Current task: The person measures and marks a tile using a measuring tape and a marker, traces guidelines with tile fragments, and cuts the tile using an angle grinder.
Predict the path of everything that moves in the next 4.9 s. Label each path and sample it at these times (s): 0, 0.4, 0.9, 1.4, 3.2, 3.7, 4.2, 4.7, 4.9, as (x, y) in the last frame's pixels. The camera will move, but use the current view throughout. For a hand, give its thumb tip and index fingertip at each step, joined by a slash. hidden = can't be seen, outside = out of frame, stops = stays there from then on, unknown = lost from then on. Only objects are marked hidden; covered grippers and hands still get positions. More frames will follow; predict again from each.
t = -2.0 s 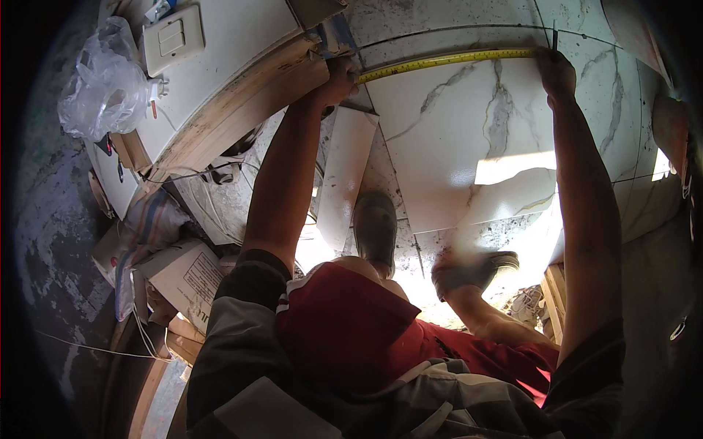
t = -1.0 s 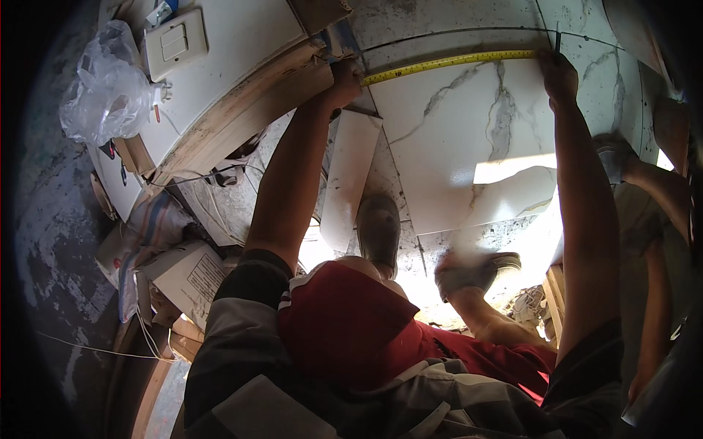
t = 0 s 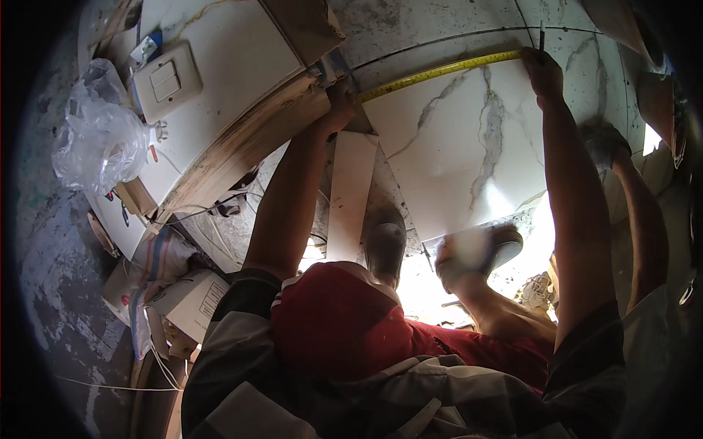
yellow tape measure with dark case: (433, 74) (420, 74) (418, 75) (417, 74) (418, 68) (458, 121) outside (200, 5) (194, 6)
black marker pen: (542, 40) (526, 39) (523, 37) (519, 35) (521, 30) (579, 92) (566, 85) (472, 17) (479, 21)
left hand: (342, 99)/(339, 97) (335, 101)/(334, 100) (331, 102)/(332, 104) (332, 105)/(332, 106) (336, 104)/(336, 107) (360, 145)/(361, 149) (206, 32)/(217, 37) outside outside
right hand: (516, 52)/(516, 49) (510, 52)/(511, 50) (508, 52)/(509, 50) (507, 51)/(508, 48) (509, 45)/(508, 43) (557, 94)/(552, 92) (549, 91)/(544, 81) (470, 29)/(473, 24) (473, 34)/(475, 28)

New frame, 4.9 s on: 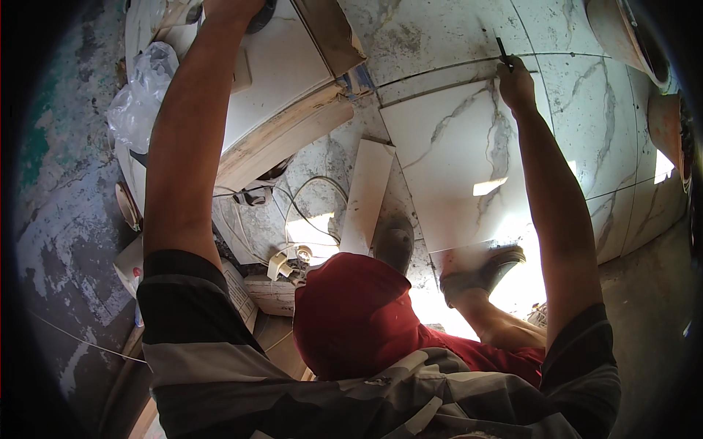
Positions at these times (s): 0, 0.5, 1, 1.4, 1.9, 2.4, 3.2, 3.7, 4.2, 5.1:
black marker pen: (503, 52) (511, 69) (603, 127) (635, 196) (600, 233) (538, 253) (544, 243) (541, 249) (549, 254) (537, 233)
narrow white tile strip: (367, 195) (367, 195) (367, 195) (374, 194) (422, 192) (541, 262) (543, 198) (557, 192) (558, 201) (537, 175)
left hand: outside outside (370, 210)/(345, 187) (371, 235)/(362, 199) (377, 228)/(394, 184) (463, 245)/(506, 227) (494, 83)/(479, 76) (516, 77)/(514, 76) (513, 61)/(503, 63) (496, 66)/(489, 55)
right hand: (496, 63)/(500, 58) (508, 79)/(509, 72) (590, 134)/(584, 140) (625, 201)/(620, 207) (592, 237)/(584, 241) (533, 261)/(519, 252) (538, 241)/(532, 232) (540, 246)/(533, 236) (544, 246)/(543, 238) (530, 227)/(526, 225)

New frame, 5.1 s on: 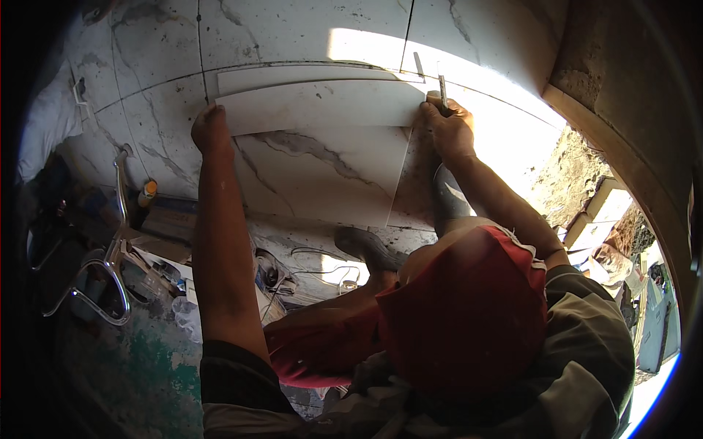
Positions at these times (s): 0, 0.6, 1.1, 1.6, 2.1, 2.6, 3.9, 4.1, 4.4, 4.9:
left hand: (219, 106)/(215, 102) (219, 112)/(218, 102) (221, 106)/(221, 95) (223, 105)/(221, 96) (224, 108)/(222, 98) (226, 101)/(217, 98) (230, 105)/(225, 92) stops

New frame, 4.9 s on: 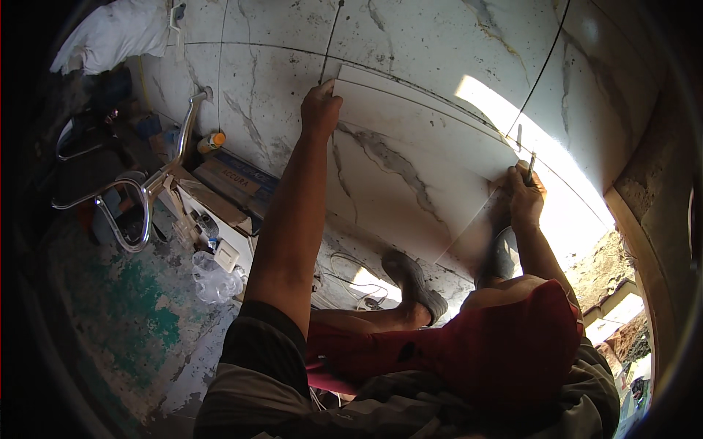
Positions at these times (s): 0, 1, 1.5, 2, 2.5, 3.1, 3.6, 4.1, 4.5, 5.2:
black marker pen: (532, 168) (525, 167) (531, 169) (532, 167) (537, 175) (465, 196) (457, 139) (379, 38) (352, 57) (350, 64)
narrow white tile strip: (424, 127) (420, 131) (429, 128) (426, 127) (431, 132) (410, 123) stops
left hand: (336, 99)/(334, 82) (330, 96)/(336, 81) (339, 98)/(339, 82) (341, 99)/(334, 81) (373, 109)/(365, 91) (464, 144)/(470, 152) (437, 169)/(443, 193) (411, 149)/(405, 153) (413, 140)/(402, 114) unknown
right hand: (511, 169)/(510, 166) (506, 171)/(505, 169) (512, 170)/(511, 168) (514, 170)/(512, 166) (532, 183)/(525, 178) (468, 187)/(460, 186) (452, 138)/(451, 141) (370, 48)/(373, 44) (345, 65)/(349, 57) (344, 72)/(346, 65)

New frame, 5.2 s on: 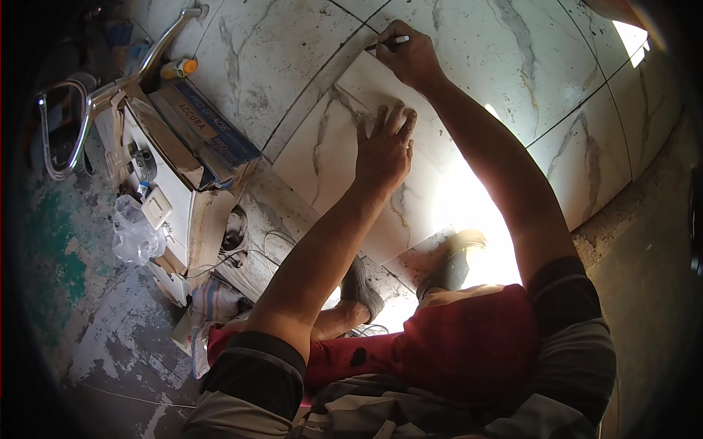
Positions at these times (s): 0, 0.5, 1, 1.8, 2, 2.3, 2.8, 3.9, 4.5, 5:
black marker pen: (388, 43) (505, 166) (535, 195) (526, 196) (537, 206) (519, 201) (497, 198) (292, 165) (168, 186) (168, 186)
right hand: (378, 47)/(383, 42) (497, 163)/(501, 165) (528, 205)/(528, 195) (528, 197)/(527, 189) (543, 208)/(538, 204) (507, 201)/(518, 195) (490, 202)/(501, 195) (451, 193)/(452, 175) (475, 211)/(501, 175) (465, 210)/(490, 181)

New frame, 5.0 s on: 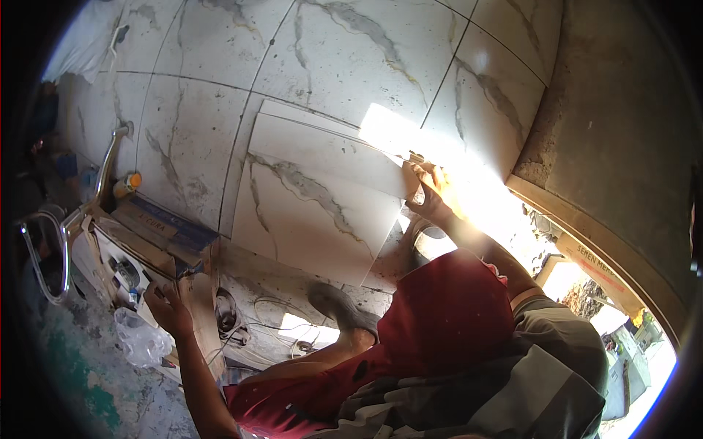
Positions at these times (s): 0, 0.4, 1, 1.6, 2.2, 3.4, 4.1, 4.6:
narrow white tile strip: (333, 154) (349, 169) (485, 126) (585, 129) (589, 132) (586, 125) (588, 132) (588, 132)
left hand: (167, 283)/(158, 279) (344, 197)/(363, 201) (475, 167)/(490, 179) (384, 196)/(394, 198) (380, 185)/(392, 184) (347, 165)/(359, 148) (248, 210)/(230, 207) (253, 215)/(238, 220)
right hand: (409, 201)/(416, 166) (409, 228)/(416, 184) (563, 175)/(551, 171) (622, 165)/(630, 166) (636, 164)/(636, 169) (645, 157)/(653, 158) (417, 185)/(434, 164) (415, 172)/(430, 157)

